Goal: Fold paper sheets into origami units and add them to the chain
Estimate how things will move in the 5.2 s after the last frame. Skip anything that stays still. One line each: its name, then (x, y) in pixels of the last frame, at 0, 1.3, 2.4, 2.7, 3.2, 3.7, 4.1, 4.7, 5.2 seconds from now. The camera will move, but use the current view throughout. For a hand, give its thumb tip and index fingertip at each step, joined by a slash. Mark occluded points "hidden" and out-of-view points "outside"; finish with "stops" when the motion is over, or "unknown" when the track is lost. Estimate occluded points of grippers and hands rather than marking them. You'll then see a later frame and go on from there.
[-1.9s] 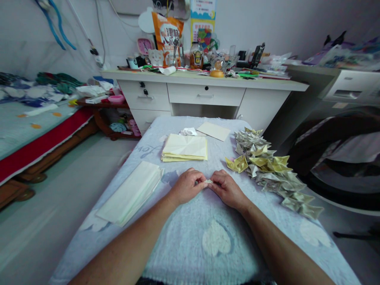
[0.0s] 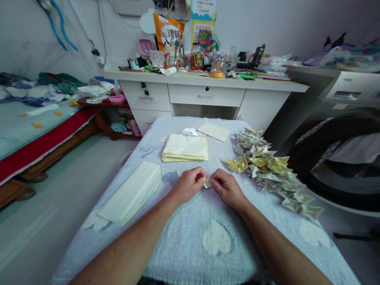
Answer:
left hand: (205, 178)/(205, 182) (205, 178)/(208, 177) (205, 175)/(207, 176) (205, 175)/(207, 175) (203, 171)/(204, 172) (203, 169)/(202, 171) (204, 172)/(206, 172) (208, 179)/(207, 174) (206, 179)/(205, 178)
right hand: (211, 181)/(212, 185) (214, 178)/(213, 182) (215, 179)/(214, 181) (216, 179)/(214, 180) (217, 178)/(213, 178) (214, 177)/(212, 179) (204, 186)/(208, 170) (210, 177)/(210, 179) (209, 181)/(208, 178)

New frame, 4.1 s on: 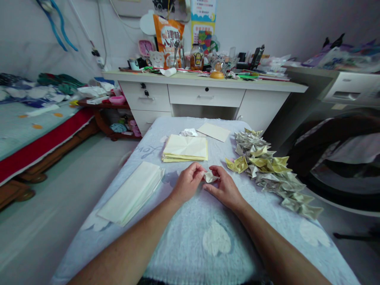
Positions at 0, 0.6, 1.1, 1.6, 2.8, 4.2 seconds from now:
left hand: (204, 172)/(205, 172) (208, 179)/(207, 174) (206, 179)/(204, 178) (208, 182)/(210, 182) (208, 179)/(210, 183) (206, 182)/(206, 183)
right hand: (204, 186)/(208, 170) (210, 177)/(210, 180) (208, 182)/(208, 178) (209, 180)/(211, 185) (213, 178)/(213, 181) (211, 179)/(215, 183)

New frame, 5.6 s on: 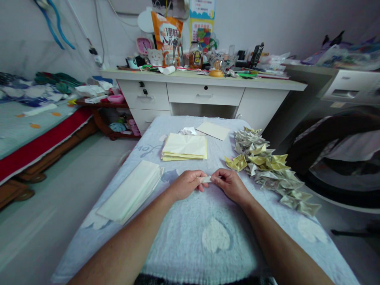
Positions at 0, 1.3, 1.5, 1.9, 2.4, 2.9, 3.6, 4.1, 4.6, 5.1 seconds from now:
left hand: (205, 179)/(208, 184) (203, 181)/(205, 171) (203, 176)/(203, 169) (204, 173)/(201, 170) (203, 171)/(201, 169) (204, 173)/(203, 170) (207, 175)/(203, 171) (206, 176)/(204, 171) (208, 178)/(204, 172) (209, 178)/(206, 174)
right hand: (211, 178)/(213, 183) (209, 184)/(209, 185) (211, 185)/(207, 185) (210, 181)/(207, 182) (207, 184)/(207, 180) (209, 179)/(210, 181) (207, 179)/(208, 180) stops

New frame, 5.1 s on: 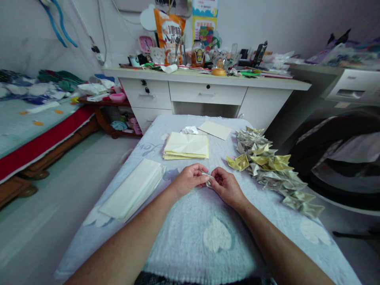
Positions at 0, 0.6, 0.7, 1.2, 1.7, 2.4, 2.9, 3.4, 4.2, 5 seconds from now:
small pale silver origami unit: (209, 180) (210, 178) (210, 178) (206, 174) (204, 172) (217, 171) (241, 169) (239, 174) hidden hidden
right hand: (208, 180)/(212, 181) (209, 178)/(212, 180) (209, 178)/(212, 180) (209, 177)/(210, 174) (208, 182)/(208, 181) (226, 174)/(222, 175) (251, 171)/(247, 172) (251, 176)/(246, 176) (223, 181)/(220, 174) (230, 178)/(230, 181)

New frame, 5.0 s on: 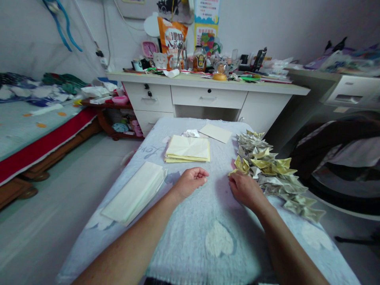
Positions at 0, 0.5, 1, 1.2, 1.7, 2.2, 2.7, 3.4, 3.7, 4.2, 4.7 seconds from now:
cream paper sheet: (189, 146) (189, 146) (189, 146) (189, 146) (189, 145) (189, 145) (190, 145) (190, 151) (193, 153) (206, 169) (205, 179)
left hand: (208, 180)/(209, 177) (207, 179)/(209, 176) (206, 178)/(207, 176) (202, 173)/(202, 171) (197, 168)/(196, 166) (197, 168)/(196, 166) (198, 170)/(199, 168) (194, 170)/(195, 171) (194, 172)/(195, 172) (198, 182)/(202, 181) (197, 192)/(200, 192)
right hand: (231, 181)/(231, 185) (226, 186)/(224, 186) (204, 163)/(207, 146) (203, 160)/(204, 150) (202, 159)/(202, 156) (202, 158)/(201, 157) (206, 155)/(203, 156) (215, 169)/(210, 165) (225, 177)/(222, 171) (225, 184)/(218, 180) (220, 183)/(220, 187)

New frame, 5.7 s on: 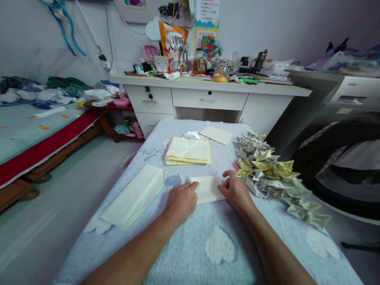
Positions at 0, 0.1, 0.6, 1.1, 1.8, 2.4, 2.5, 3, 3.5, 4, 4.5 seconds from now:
left hand: (192, 192)/(199, 184) (193, 192)/(199, 184) (192, 191)/(197, 183) (194, 189)/(203, 181) (207, 199)/(208, 187) (206, 199)/(210, 186) (207, 199)/(211, 186) (207, 199)/(211, 185) (196, 194)/(203, 183) (198, 207)/(204, 199) (193, 219)/(196, 204)
right hand: (221, 186)/(222, 178) (221, 185)/(222, 178) (220, 184)/(222, 178) (220, 184)/(222, 178) (220, 183)/(223, 178) (220, 183)/(223, 177) (221, 183)/(223, 177) (215, 186)/(209, 185) (209, 189)/(210, 185) (207, 190)/(210, 185) (197, 197)/(206, 178)

